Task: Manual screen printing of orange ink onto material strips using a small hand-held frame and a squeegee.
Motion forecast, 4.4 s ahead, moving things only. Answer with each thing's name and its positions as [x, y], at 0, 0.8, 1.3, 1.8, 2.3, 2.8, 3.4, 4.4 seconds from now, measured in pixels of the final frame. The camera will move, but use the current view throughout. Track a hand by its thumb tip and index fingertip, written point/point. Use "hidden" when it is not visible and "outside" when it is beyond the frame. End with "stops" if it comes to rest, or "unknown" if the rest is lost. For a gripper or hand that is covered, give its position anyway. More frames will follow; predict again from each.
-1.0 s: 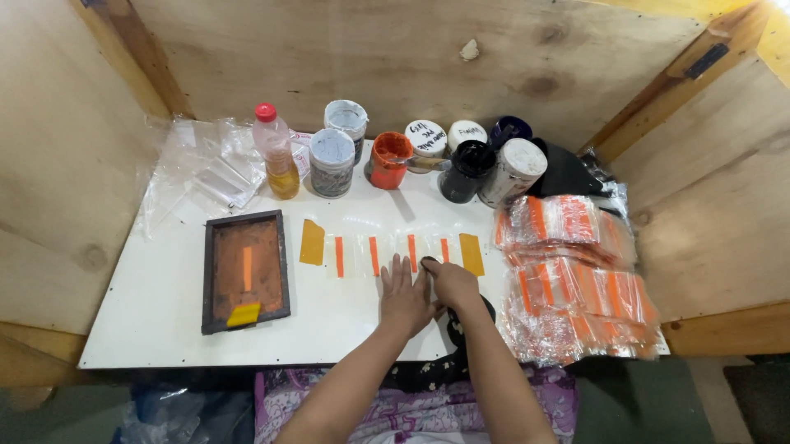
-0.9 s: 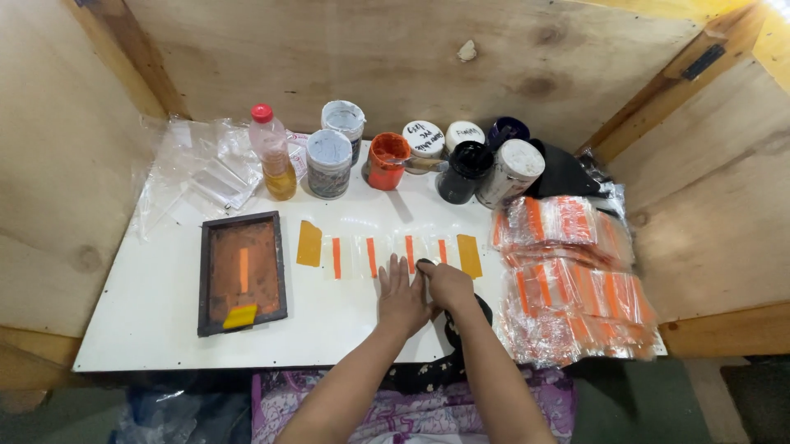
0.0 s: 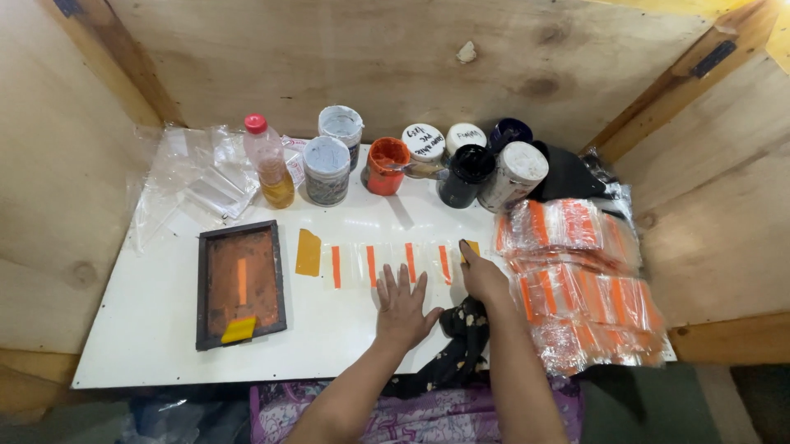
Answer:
black patterned cloth: [463, 342] [456, 351] [448, 344] [470, 338] [461, 343] [451, 349] [441, 349] [417, 354]
left hand: [444, 310]/[423, 276] [458, 316]/[442, 280] [448, 313]/[438, 281] [460, 313]/[442, 280] [349, 286]/[348, 276] [344, 286]/[339, 276] [337, 284]/[338, 275] [324, 281]/[325, 268]
right hand: [463, 265]/[462, 244] [448, 289]/[428, 274] [439, 254]/[429, 239] [477, 277]/[477, 261] [478, 274]/[482, 277] [460, 284]/[459, 278] [434, 299]/[424, 292] [390, 306]/[408, 276]

